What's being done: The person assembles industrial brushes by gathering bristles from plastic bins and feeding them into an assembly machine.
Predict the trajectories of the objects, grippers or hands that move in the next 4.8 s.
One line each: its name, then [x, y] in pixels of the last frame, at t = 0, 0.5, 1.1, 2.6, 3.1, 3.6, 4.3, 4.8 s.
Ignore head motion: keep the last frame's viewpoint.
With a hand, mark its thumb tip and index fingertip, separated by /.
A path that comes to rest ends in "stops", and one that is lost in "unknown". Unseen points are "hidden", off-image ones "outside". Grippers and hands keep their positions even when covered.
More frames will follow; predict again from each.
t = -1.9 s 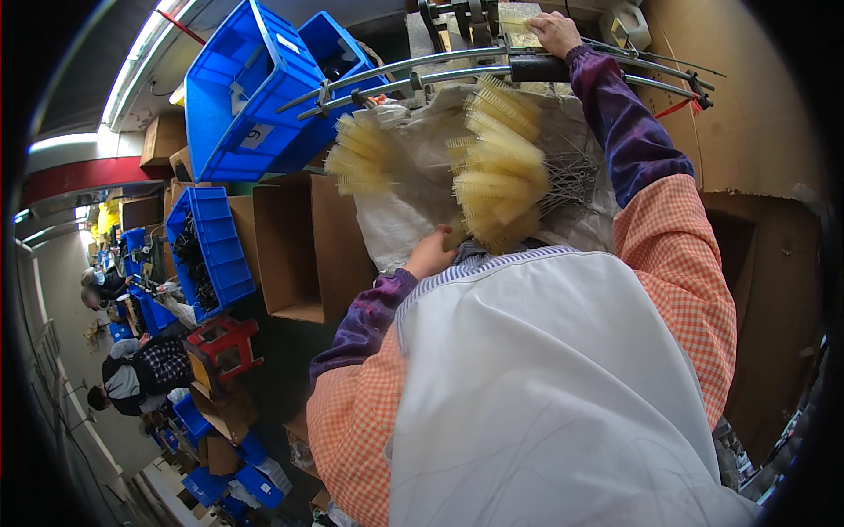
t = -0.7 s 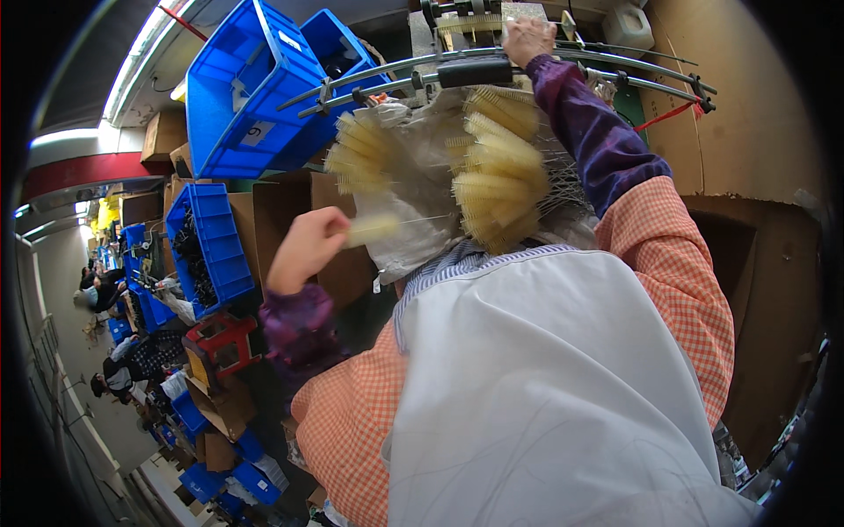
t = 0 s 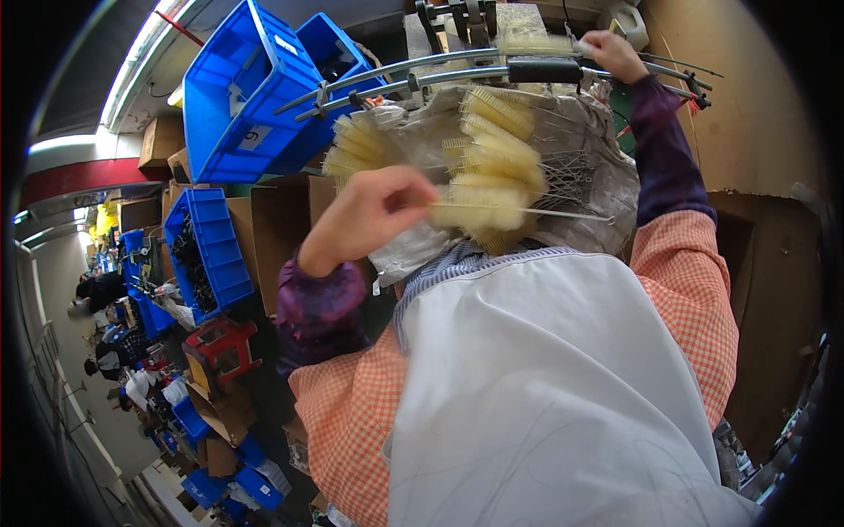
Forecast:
yellow bottle brush with wire handle: [530, 43] [503, 164] [503, 164] [503, 164] [503, 164] hidden hidden hidden
yellow bottle brush with wire handle: [477, 207] [522, 29] [512, 22] [501, 21] [543, 33] hidden hidden hidden
yellow bottle brush with wire handle: hidden hidden hidden [356, 170] [357, 173] [472, 133] [532, 31] [513, 24]
large pile of yellow bottle brushes: [497, 169] [497, 169] [497, 169] [497, 169] [497, 169] [497, 169] [498, 182] [487, 195]
left hand: [419, 214]/[425, 203] [442, 208]/[424, 173] [414, 212]/[410, 205] [338, 156]/[323, 152] [332, 165]/[329, 164] [431, 127]/[427, 114] [545, 133]/[533, 100] [549, 201]/[521, 160]
right hand: [579, 47]/[583, 50] [532, 37]/[528, 32] [521, 24]/[517, 17] [550, 34]/[545, 21] [590, 40]/[592, 37] [517, 123]/[492, 114] [537, 43]/[531, 40] [526, 27]/[521, 20]

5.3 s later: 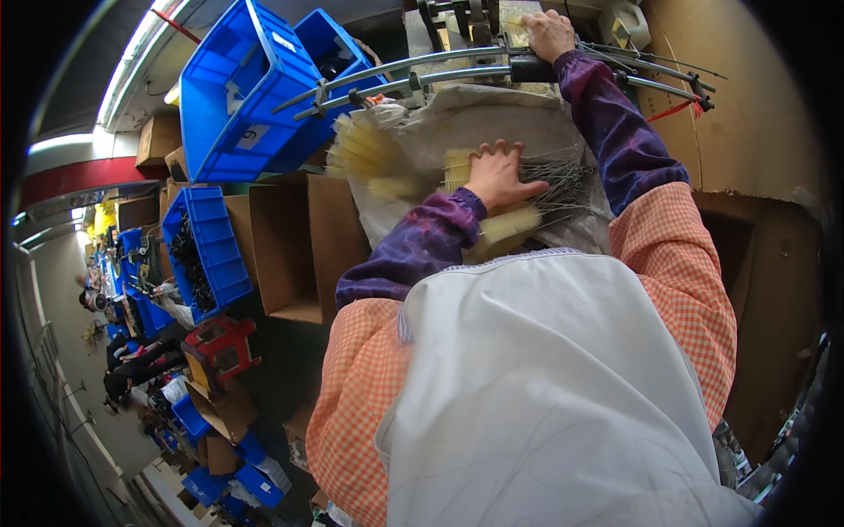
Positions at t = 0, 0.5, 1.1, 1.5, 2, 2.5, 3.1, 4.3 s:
yellow bottle brush with wire handle: [516, 22] [515, 22] [530, 22] [459, 24] [495, 21] [539, 26] [499, 131] [499, 131]
yellow bottle brush with wire handle: [392, 187] [392, 187] [417, 191] [419, 190] [339, 197] [413, 161] [526, 26] [512, 20]
left hand: [543, 187]/[517, 147] [406, 175]/[385, 163] [400, 198]/[397, 192] [399, 191]/[395, 190] [315, 203]/[315, 201] [369, 167]/[369, 164] [384, 136]/[349, 117] [344, 165]/[340, 155]
right hand: [530, 27]/[525, 20] [530, 22]/[523, 17] [565, 33]/[569, 20] [503, 32]/[504, 28] [544, 35]/[541, 24] [585, 33]/[588, 32] [530, 29]/[529, 22] [553, 33]/[556, 24]

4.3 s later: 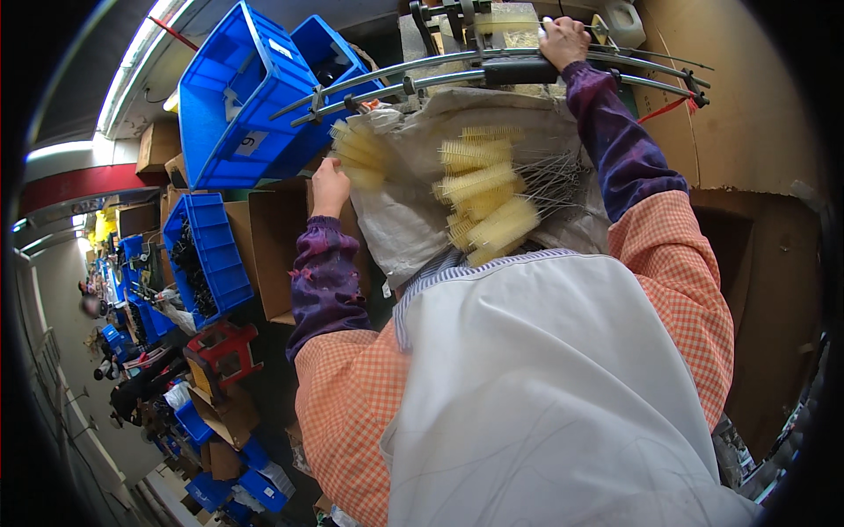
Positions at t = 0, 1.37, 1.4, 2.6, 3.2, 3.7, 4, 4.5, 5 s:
yellow bottle brush with wire handle: [502, 22] [528, 41] [530, 58] [495, 130] stops
yellow bottle brush with wire handle: [359, 171] [437, 140] [454, 135] [505, 26] [514, 20] [515, 22] [466, 24] [472, 24] [523, 26]
yellow bottle brush with wire handle: hidden hidden hidden [357, 145] [357, 145] [361, 144] [368, 149] [365, 155] [337, 143]
left hand: [340, 172]/[336, 163] [388, 137]/[392, 118] [403, 130]/[407, 112] [354, 151]/[330, 139] [351, 144]/[335, 137] [351, 146]/[339, 138] [351, 144]/[347, 140] [338, 144]/[336, 141] [283, 148]/[281, 139]
right hand: [543, 34]/[546, 24] [578, 44]/[577, 39] [573, 52]/[570, 49] [514, 29]/[512, 25] [540, 27]/[538, 9] [549, 30]/[554, 21] [509, 35]/[510, 29] [517, 36]/[516, 28] [565, 24]/[568, 22]

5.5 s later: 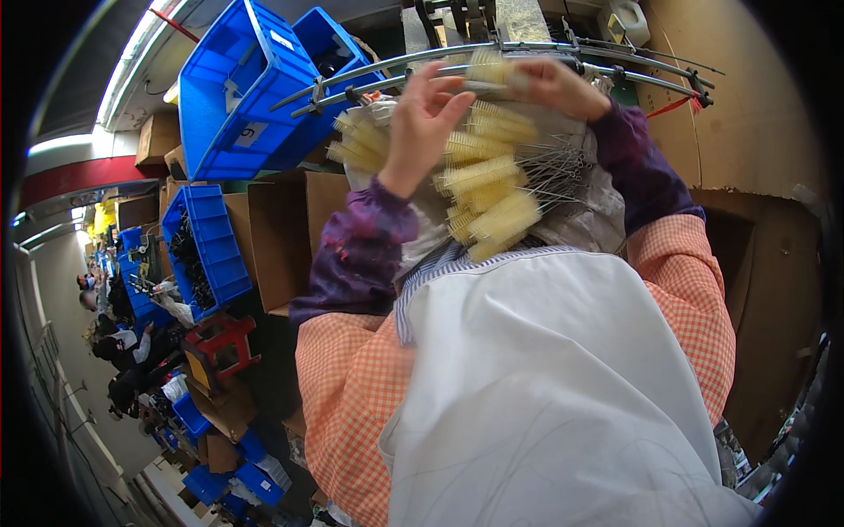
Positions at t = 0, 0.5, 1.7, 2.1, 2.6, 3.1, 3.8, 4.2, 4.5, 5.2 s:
yellow bottle brush with wire handle: [485, 72] [513, 22] [487, 17] [453, 23] [515, 17] [546, 23] hidden hidden hidden hidden
yellow bottle brush with wire handle: hidden [371, 154] [373, 154] [382, 155] [300, 173] [344, 191] [516, 174] [503, 138] [551, 104] [540, 28]
left hand: [458, 92]/[448, 75] [357, 146]/[332, 135] [342, 147]/[341, 141] [361, 145]/[362, 134] [259, 173]/[255, 158] [276, 211]/[270, 197] [466, 164]/[468, 153] [478, 160]/[473, 138] [395, 132]/[363, 121] [375, 155]/[371, 145]
right hand: [518, 81]/[503, 77] [524, 23]/[524, 20] [530, 28]/[533, 21] [497, 31]/[497, 24] [559, 25]/[559, 16] [592, 31]/[592, 28] [535, 139]/[520, 131] [519, 158]/[510, 162] [555, 121]/[546, 124] [559, 35]/[553, 27]

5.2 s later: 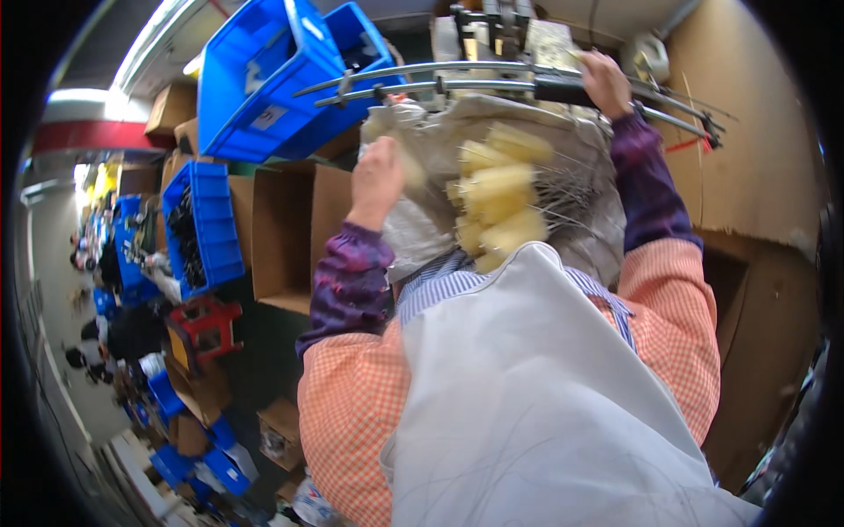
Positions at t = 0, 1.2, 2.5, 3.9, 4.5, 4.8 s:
yellow bottle brush with wire handle: [567, 55] [548, 38] [531, 40] [521, 146] stops
yellow bottle brush with wire handle: [407, 167] [401, 167] [317, 150] [546, 47] [544, 43] [553, 40]
left hand: [395, 155]/[392, 145] [391, 156]/[385, 141] [292, 143]/[288, 134] [407, 143]/[386, 124] [398, 133]/[372, 117] [401, 142]/[386, 131]
right hand: [585, 65]/[580, 57] [569, 49]/[567, 37] [573, 59]/[572, 49] [560, 52]/[560, 47] [562, 48]/[559, 42] [582, 47]/[579, 38]

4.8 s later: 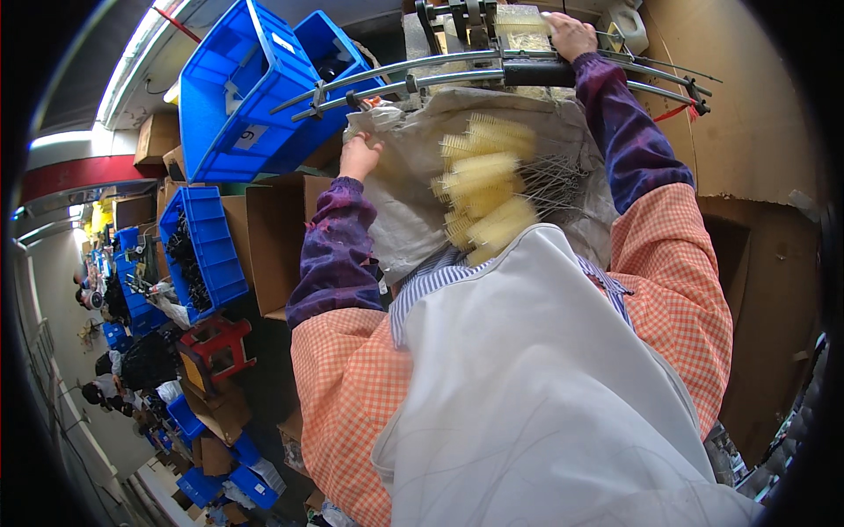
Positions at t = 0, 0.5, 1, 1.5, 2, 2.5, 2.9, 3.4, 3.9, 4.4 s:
yellow bottle brush with wire handle: [522, 21] [486, 24] [469, 25] [527, 26] [516, 69] [500, 129] stops
yellow bottle brush with wire handle: [386, 158] [393, 161] [381, 144] [296, 157] [486, 100] [514, 28] [511, 21] [500, 22] [458, 24] [524, 26]
yellow bottle brush with wire handle: hidden hidden hidden [371, 153] [371, 153] [376, 153] [379, 152] [382, 152] [371, 131] [327, 126]
left hand: [381, 145]/[365, 135] [377, 149]/[374, 145] [359, 130]/[355, 131] [256, 159]/[259, 153] [474, 105]/[463, 89] [372, 142]/[343, 127] [370, 137]/[345, 125] [372, 130]/[365, 123] [355, 112]/[348, 105] [283, 117]/[279, 111]
right hand: [552, 25]/[547, 16] [527, 37]/[530, 29] [511, 37]/[511, 28] [566, 31]/[569, 25] [515, 104]/[498, 96] [526, 33]/[524, 29] [529, 25]/[526, 18] [543, 38]/[546, 25] [499, 34]/[499, 27] [563, 33]/[563, 24]

